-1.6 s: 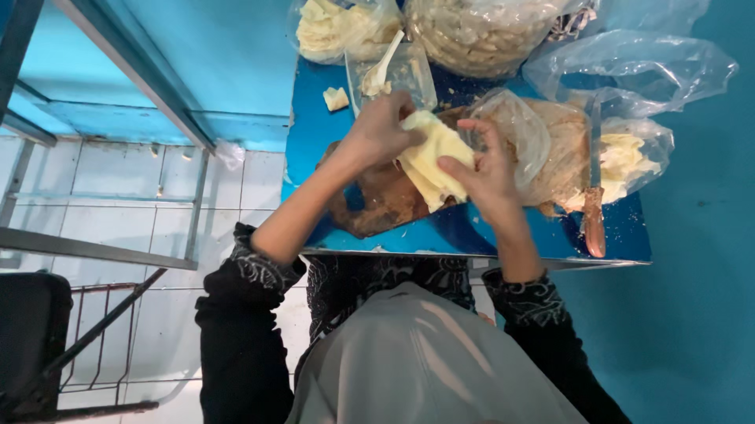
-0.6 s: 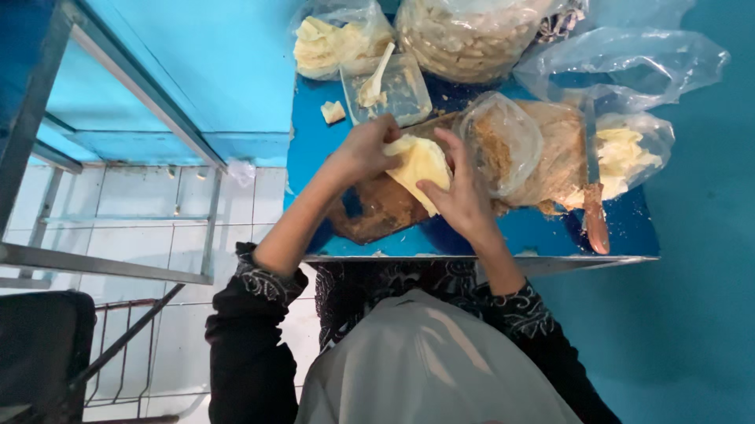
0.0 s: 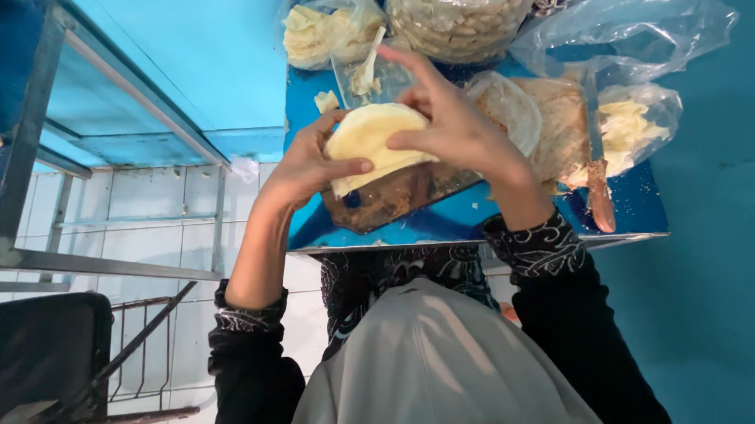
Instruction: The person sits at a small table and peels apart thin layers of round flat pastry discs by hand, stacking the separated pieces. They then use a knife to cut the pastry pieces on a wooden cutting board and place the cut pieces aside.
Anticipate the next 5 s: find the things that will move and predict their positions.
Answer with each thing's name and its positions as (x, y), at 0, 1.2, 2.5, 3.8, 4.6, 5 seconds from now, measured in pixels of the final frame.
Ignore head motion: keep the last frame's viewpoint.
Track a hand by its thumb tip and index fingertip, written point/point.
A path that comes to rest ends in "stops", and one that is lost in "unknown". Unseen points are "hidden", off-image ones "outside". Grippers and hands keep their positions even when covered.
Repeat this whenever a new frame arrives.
wooden-handled knife: (596, 155) (596, 155) (596, 155) (427, 192) (411, 186) (409, 188)
folded pale yellow pastry stack: (375, 141) (397, 161) (407, 156) stops
left hand: (371, 171)/(365, 122) (370, 180)/(366, 171) (350, 184)/(345, 153) (375, 196)/(364, 151) (369, 204)/(376, 183) (366, 180)/(374, 154)
right hand: (391, 149)/(383, 53) (416, 166)/(416, 153) (575, 207)/(622, 176) (448, 240)/(461, 213) (434, 243)/(440, 205) (428, 248)/(434, 208)

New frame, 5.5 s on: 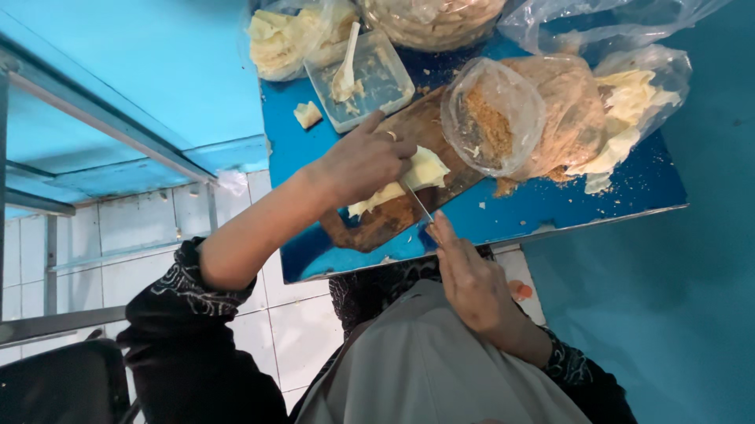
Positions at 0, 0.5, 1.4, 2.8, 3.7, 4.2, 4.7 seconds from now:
wooden-handled knife: (419, 204) (417, 206) (546, 173) (452, 181) (417, 193) (422, 201) (416, 198)
left hand: (381, 172)/(390, 174) (380, 168)/(377, 179) (374, 183)/(350, 159) (372, 192)/(351, 163) (372, 194)/(349, 156) (381, 187)/(398, 173) (384, 170)/(396, 168)
right hand: (439, 254)/(440, 213) (434, 251)/(435, 211) (566, 233)/(571, 198) (490, 226)/(486, 190) (455, 249)/(449, 209) (451, 253)/(445, 215) (446, 251)/(432, 213)

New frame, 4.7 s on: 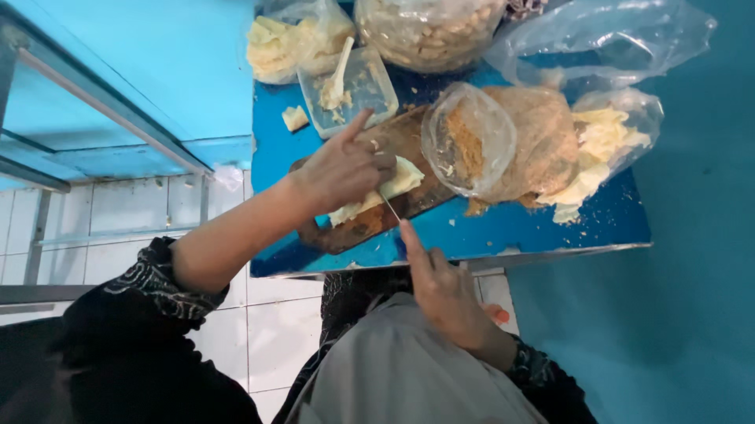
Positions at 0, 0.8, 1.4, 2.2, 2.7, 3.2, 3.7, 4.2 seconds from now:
wooden-handled knife: (390, 208) (393, 202) (409, 222) (582, 97) (570, 86) (574, 98) stops
folded pale yellow pastry stack: (399, 179) (399, 179) (399, 179) (399, 179) (399, 179) (386, 177) (394, 174) (395, 151)
pale yellow pastry wedge: hidden hidden hidden (349, 189) (365, 183) (267, 41) (328, 25) (313, 28)
left hand: (364, 179)/(377, 178) (362, 178)/(387, 171) (358, 171)/(378, 164) (345, 202)/(316, 186) (370, 199)/(348, 180) (265, 43)/(227, 5) (336, 23)/outside (314, 102)/(286, 82)
right hand: (415, 264)/(404, 225) (410, 247)/(403, 213) (439, 267)/(431, 231) (578, 129)/(585, 105) (572, 122)/(573, 101) (397, 171)/(378, 132) (409, 185)/(393, 153) (411, 164)/(397, 131)

